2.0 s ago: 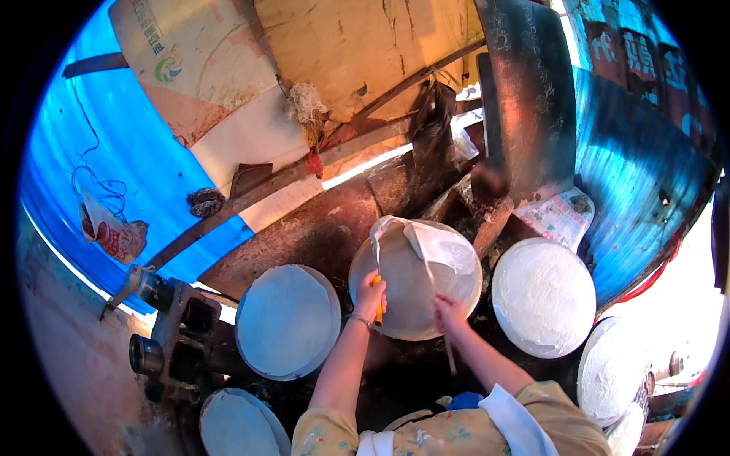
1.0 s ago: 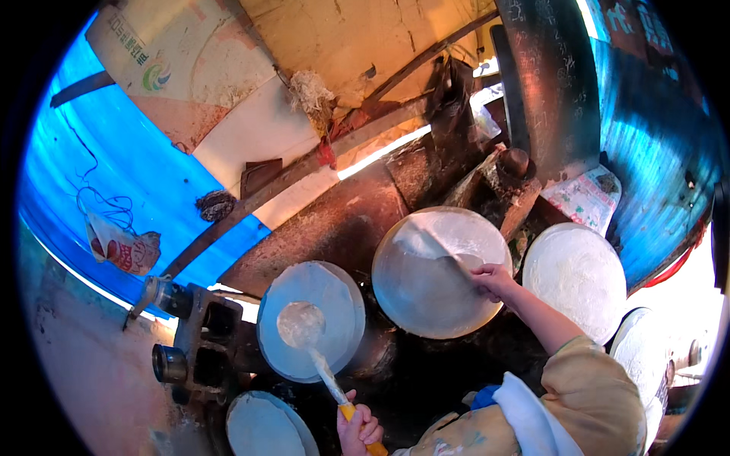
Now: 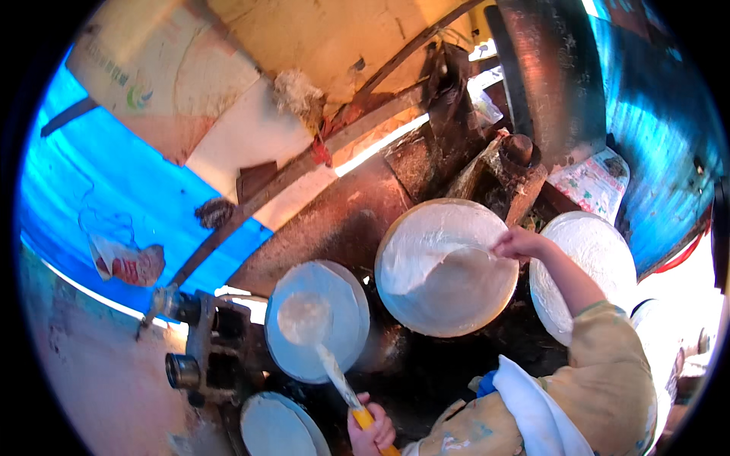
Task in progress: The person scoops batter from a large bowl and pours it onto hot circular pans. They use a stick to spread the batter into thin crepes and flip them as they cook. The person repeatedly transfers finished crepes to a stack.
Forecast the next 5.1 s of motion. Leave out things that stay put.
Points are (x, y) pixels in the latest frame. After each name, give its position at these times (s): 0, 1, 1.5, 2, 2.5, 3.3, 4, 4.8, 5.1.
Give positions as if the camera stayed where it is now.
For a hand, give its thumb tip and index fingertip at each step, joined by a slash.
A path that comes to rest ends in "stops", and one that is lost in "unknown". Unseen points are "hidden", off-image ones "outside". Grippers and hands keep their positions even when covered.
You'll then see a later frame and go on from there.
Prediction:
metal ladle with yellow handle: (332, 367) (354, 361) (358, 375) (349, 445) (354, 451) (373, 427) (397, 415) (440, 322) (438, 331)
long flat wooden spreading stick: (485, 247) (449, 272) (476, 281) (439, 350) (478, 340) (506, 291) (485, 309) (465, 329) (464, 329)
left hand: (378, 421)/(363, 395) (396, 406)/(385, 383) (389, 423)/(382, 401) outside outside outside (418, 455)/(421, 431) (478, 345)/(466, 339) (475, 348)/(469, 355)
right hand: (496, 256)/(491, 254) (472, 271)/(470, 270) (501, 288)/(498, 285) (436, 357)/(433, 351) (483, 352)/(481, 346) (504, 300)/(505, 288) (490, 311)/(490, 314) (475, 338)/(472, 333) (470, 336)/(470, 335)

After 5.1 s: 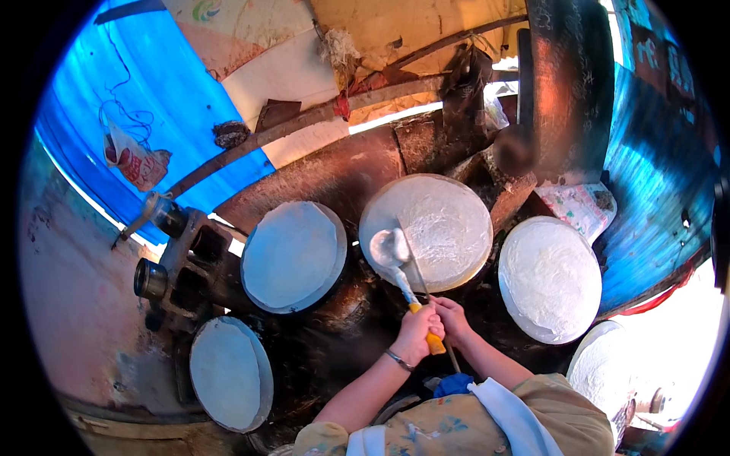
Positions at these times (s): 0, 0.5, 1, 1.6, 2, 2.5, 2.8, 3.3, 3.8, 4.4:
metal ladle with yellow handle: (403, 282) (351, 262) (279, 396) (253, 429) (241, 432) (246, 419) (279, 401) (421, 372) (567, 371) (503, 399)
long flat wooden spreading stick: (427, 292) (417, 253) (468, 265) (388, 298) (354, 231) (304, 214) (420, 261) (619, 387) (656, 424) (595, 438)
thin round crepe: (292, 255) (292, 255) (292, 255) (292, 255) (294, 257) (279, 258) (380, 317) (562, 380) outside outside
left hand: (435, 306)/(429, 312) (362, 282)/(364, 279) (305, 430)/(304, 418) (280, 452)/(277, 444) (274, 453)/(276, 454) (275, 440)/(279, 445) (303, 432)/(304, 423) (417, 410)/(426, 403) (542, 397)/(556, 394) (485, 431)/(500, 421)
right hand: (432, 300)/(431, 299) (431, 290)/(431, 273) (464, 268)/(465, 265) (387, 309)/(389, 305) (340, 242)/(349, 242) (304, 252)/(306, 256) (413, 311)/(415, 319) (606, 391)/(604, 393) unknown

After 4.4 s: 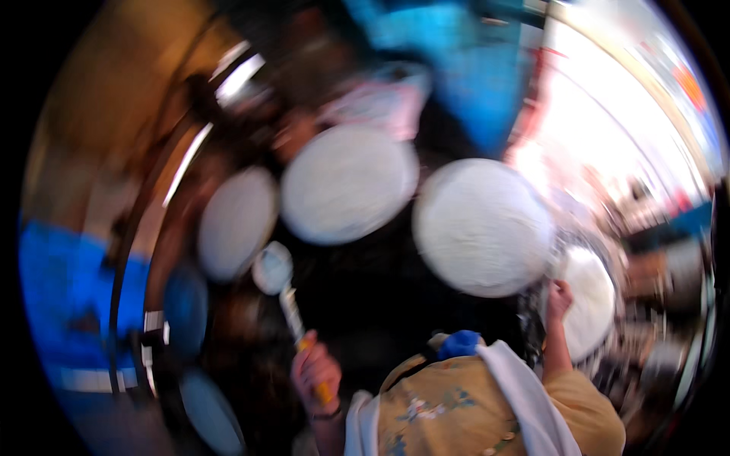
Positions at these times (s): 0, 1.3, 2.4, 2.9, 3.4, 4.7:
metal ladle with yellow handle: (291, 313) (348, 444) outside outside outside (182, 292)
long flat wooden spreading stick: (559, 279) (340, 418) outside outside outside (215, 291)
left hand: (302, 349)/(307, 335) (362, 440)/(356, 438) outside outside outside (193, 304)/(188, 297)
right hand: (550, 282)/(555, 282) (346, 406)/(344, 408) outside outside outside (225, 301)/(225, 294)

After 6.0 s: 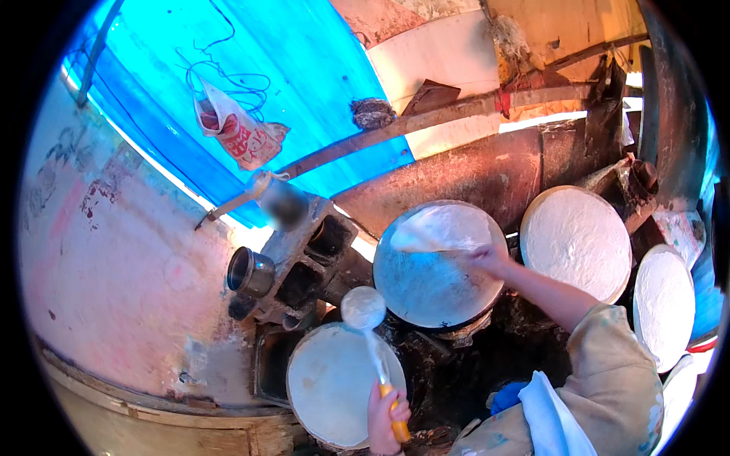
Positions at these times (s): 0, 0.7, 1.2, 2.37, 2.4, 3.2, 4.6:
metal ladle with yellow handle: (376, 356) (327, 403) (332, 389) (352, 402) (350, 404) outside (401, 421)
long flat wooden spreading stick: (462, 255) (468, 262) (459, 237) (463, 291) (462, 294) (458, 350) (503, 307)
left hand: (394, 394)/(382, 378) (381, 442)/(364, 423) (381, 434)/(362, 408) (391, 439)/(378, 413) (390, 441)/(377, 417) outside outside/(423, 439)
right hand: (468, 264)/(467, 259) (487, 257)/(484, 258) (478, 244)/(475, 241) (494, 288)/(485, 287) (495, 291)/(485, 289) (452, 349)/(449, 348) (502, 307)/(497, 299)

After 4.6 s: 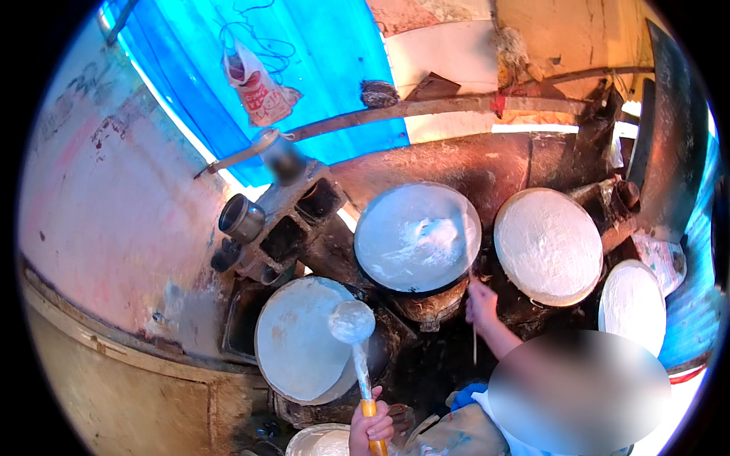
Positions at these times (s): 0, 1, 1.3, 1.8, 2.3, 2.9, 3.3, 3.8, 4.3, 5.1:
metal ladle with yellow handle: (360, 367) (413, 293) (359, 289) (305, 393) outside outside outside outside outside outside
long flat wooden spreading stick: (472, 285) (437, 297) (428, 260) (469, 239) (461, 303) (313, 369) (308, 391) (307, 332) (498, 429) hidden
thin round crepe: (306, 340) (306, 340) (306, 340) (306, 340) (306, 340) (306, 340) (305, 337) (330, 334) (490, 435) outside
left hand: (373, 410)/(378, 391) (451, 305)/(448, 311) (389, 301)/(389, 298) (323, 423)/(327, 413) outside outside outside outside outside outside
right hand: (471, 284)/(467, 277) (449, 307)/(442, 308) (439, 286)/(434, 276) (479, 258)/(481, 249) (466, 316)/(466, 311) (343, 386)/(349, 377) (322, 378)/(325, 375) (369, 355)/(372, 356) (522, 436)/(521, 433) unknown

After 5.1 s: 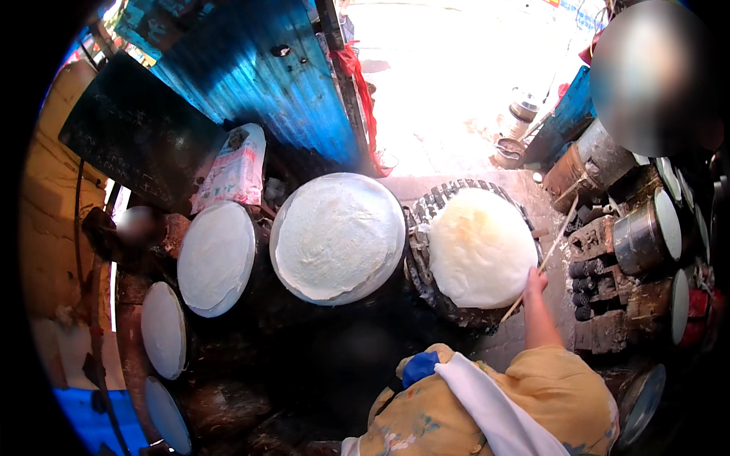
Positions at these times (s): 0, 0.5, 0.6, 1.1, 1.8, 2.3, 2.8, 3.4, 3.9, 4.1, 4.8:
long flat wooden spreading stick: (544, 262) (514, 224) (508, 216) (292, 395) outside outside outside outside outside outside outside
left hand: (341, 419)/(341, 419) outside outside outside outside outside outside outside outside outside outside
right hand: (532, 266)/(530, 267) (526, 249)/(526, 251) (502, 231)/(504, 232) (316, 397)/(309, 391) outside outside outside outside outside outside outside

